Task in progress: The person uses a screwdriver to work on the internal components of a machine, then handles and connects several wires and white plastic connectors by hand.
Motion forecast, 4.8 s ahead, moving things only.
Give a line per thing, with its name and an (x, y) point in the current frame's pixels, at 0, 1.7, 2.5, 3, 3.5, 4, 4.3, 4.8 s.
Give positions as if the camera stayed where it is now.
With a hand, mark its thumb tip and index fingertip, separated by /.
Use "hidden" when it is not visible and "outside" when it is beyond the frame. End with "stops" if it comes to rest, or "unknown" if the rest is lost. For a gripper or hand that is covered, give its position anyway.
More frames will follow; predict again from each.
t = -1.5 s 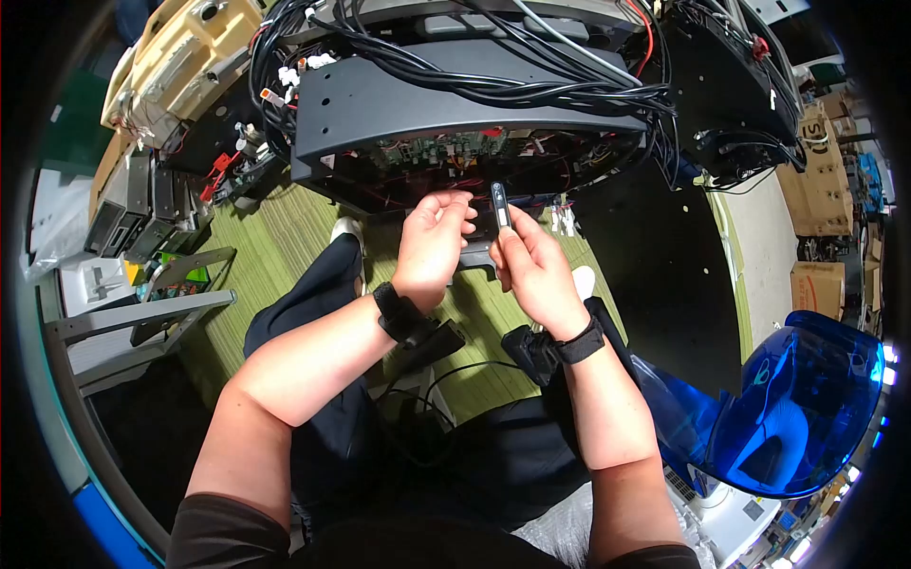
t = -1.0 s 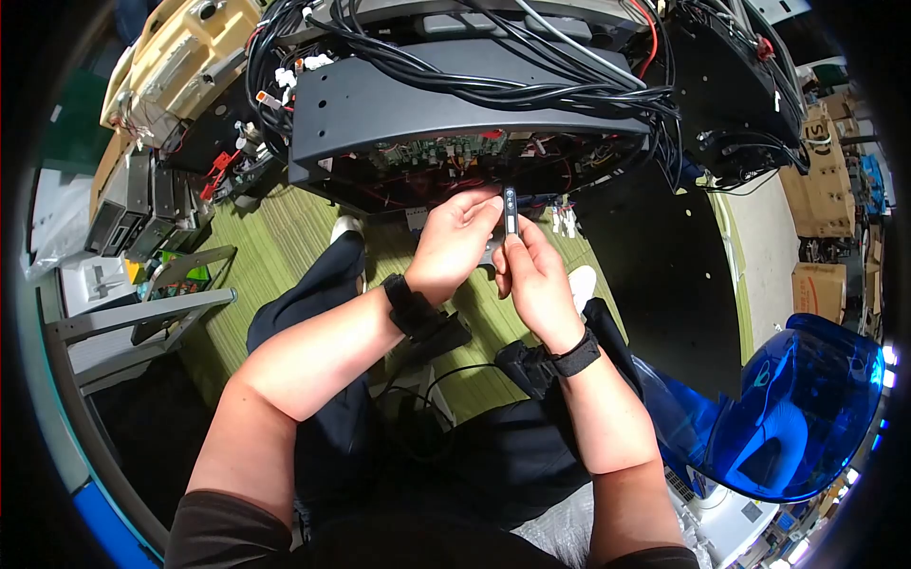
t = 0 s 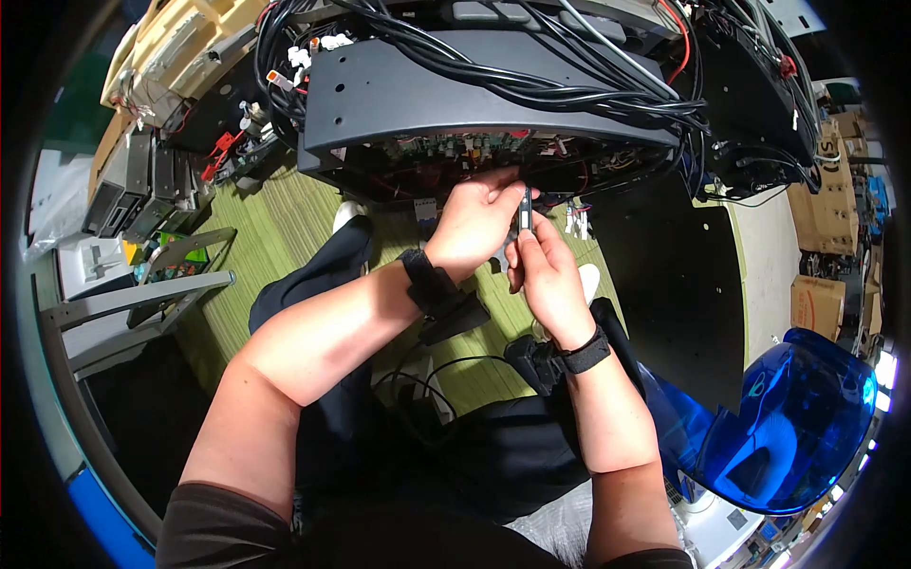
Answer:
left hand: (521, 187)/(518, 174) (524, 186)/(525, 177) (527, 183)/(536, 179) (526, 181)/(538, 180) (526, 183)/(532, 178) (527, 183)/(529, 174) stops

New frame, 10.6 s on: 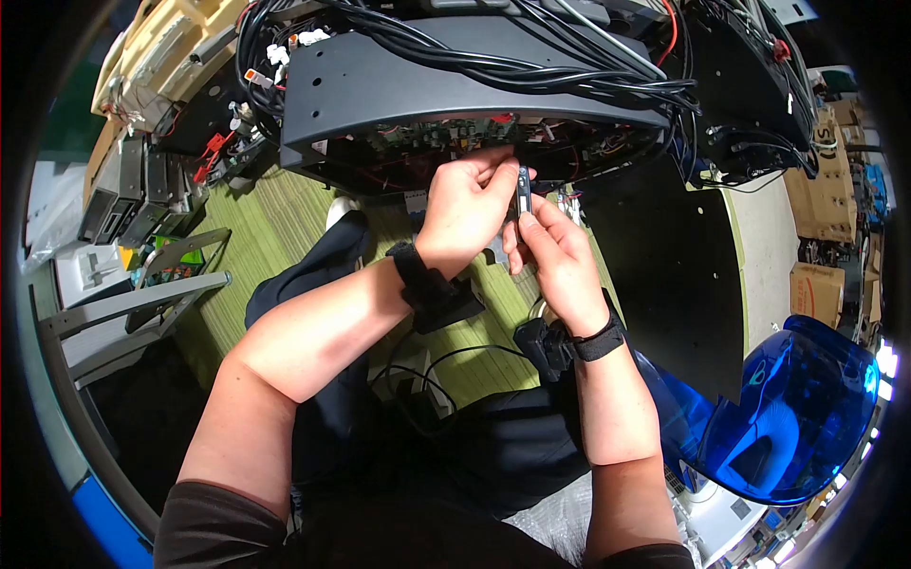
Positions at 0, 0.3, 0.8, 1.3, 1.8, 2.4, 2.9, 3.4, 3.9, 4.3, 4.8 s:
black and silver screwdriver: (524, 193) (524, 193) (523, 193) (523, 194) (526, 193) (527, 193) (526, 194) (525, 196) (510, 201) (444, 228) (403, 223)
left hand: (514, 164)/(526, 164) (512, 163)/(526, 160) (514, 163)/(525, 159) (516, 165)/(526, 160) (518, 162)/(528, 156) (517, 162)/(530, 164) (513, 162)/(524, 158) (514, 163)/(523, 157) (509, 186)/(514, 176) (449, 229)/(448, 211) (397, 200)/(403, 194)
right hand: (523, 214)/(503, 202) (524, 213)/(503, 202) (524, 214)/(502, 204) (523, 217)/(503, 208) (528, 212)/(507, 207) (530, 211)/(506, 207) (527, 222)/(504, 206) (526, 222)/(504, 199) (504, 234)/(491, 212) (441, 283)/(435, 262) (400, 250)/(396, 239)

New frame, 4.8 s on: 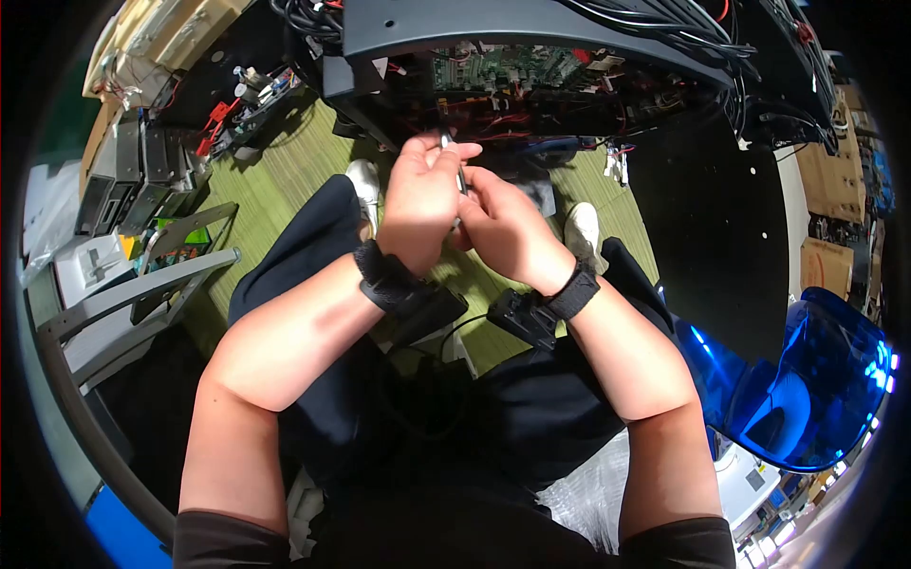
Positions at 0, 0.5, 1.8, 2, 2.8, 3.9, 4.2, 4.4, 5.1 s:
black and silver screwdriver: (457, 169) (457, 166) (451, 159) (448, 155) (449, 158) (468, 149) (521, 215) (549, 259) (557, 292)
left hand: (452, 144)/(454, 139) (449, 137)/(452, 131) (442, 130)/(457, 130) (441, 137)/(463, 137) (435, 130)/(454, 129) (448, 117)/(464, 123) (490, 200)/(510, 214) (517, 243)/(532, 259) (560, 250)/(563, 265)
right hand: (457, 199)/(448, 188) (456, 186)/(444, 177) (445, 183)/(436, 175) (448, 180)/(436, 176) (459, 184)/(436, 172) (485, 195)/(489, 167) (545, 273)/(555, 233) (562, 319)/(565, 290) (567, 325)/(563, 295)

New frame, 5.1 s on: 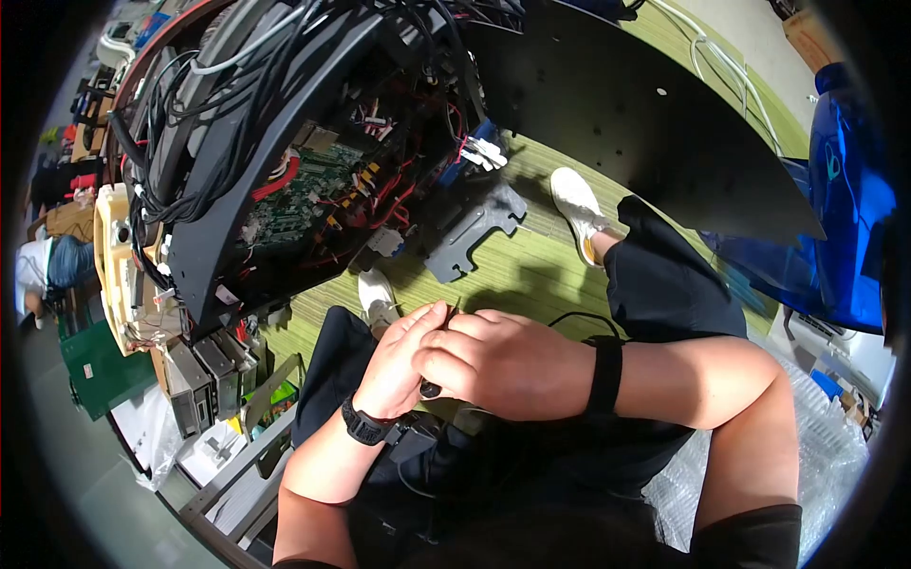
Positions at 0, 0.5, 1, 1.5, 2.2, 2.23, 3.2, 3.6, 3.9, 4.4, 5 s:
black and silver screwdriver: (438, 356) (389, 340) (348, 292) (356, 289) (405, 279) (410, 279) (440, 165) (415, 167) (415, 165) (396, 164) (408, 167)
black cable bundle with white connectors: (483, 152) (483, 152) (459, 176) (402, 206) (374, 200) (377, 201) (427, 183) (424, 172) (422, 163) (419, 164) (433, 166)
left hand: (434, 308)/(452, 316) (365, 293)/(384, 282) (330, 272)/(354, 254) (341, 273)/(361, 259) (404, 268)/(415, 257) (408, 268)/(419, 256) (425, 181)/(440, 173) (406, 179)/(424, 177) (406, 178)/(421, 176) (391, 181)/(410, 189) (398, 185)/(417, 184)
right hand: (452, 386)/(425, 366) (408, 355)/(379, 336) (428, 147)/(426, 155) (307, 208)/(312, 212) (318, 185)/(357, 188) (327, 185)/(364, 187) (452, 150)/(452, 171) (427, 136)/(421, 151) (411, 128)/(409, 143) (413, 120)/(408, 132) (421, 130)/(413, 136)

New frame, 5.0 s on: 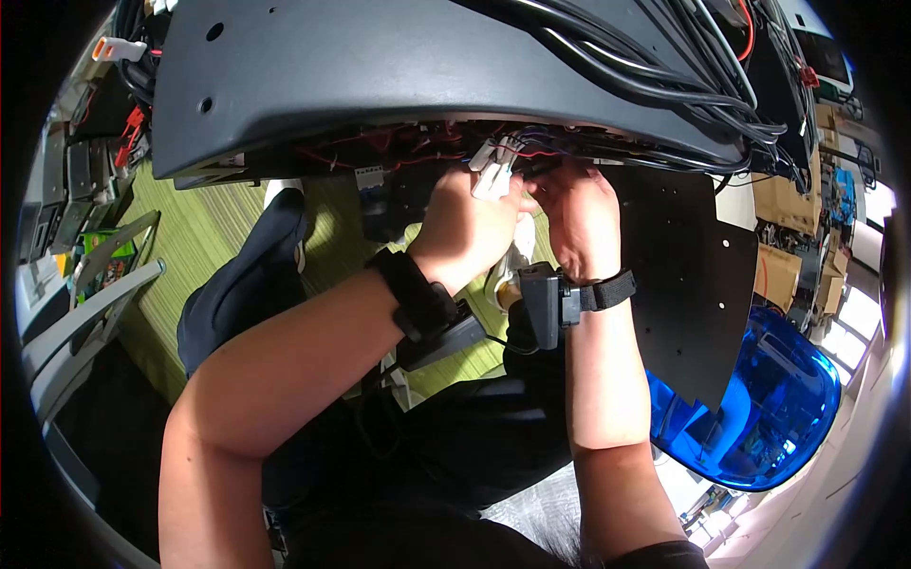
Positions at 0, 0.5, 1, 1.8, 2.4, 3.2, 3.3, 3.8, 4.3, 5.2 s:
left hand: (518, 181)/(519, 189) (519, 179)/(523, 183) (523, 176)/(527, 184) (527, 177)/(530, 181) (528, 177)/(532, 188) (530, 196)/(527, 199) (516, 197)/(515, 202) (495, 194)/(501, 202) (500, 203)/(502, 209) (519, 192)/(518, 203)
right hand: (567, 154)/(552, 147) (569, 151)/(555, 145) (578, 149)/(562, 147) (589, 147)/(571, 150) (590, 149)/(573, 146) (588, 161)/(582, 164) (596, 163)/(594, 164) (572, 160)/(584, 138) (555, 171)/(571, 138) (557, 165)/(536, 180)

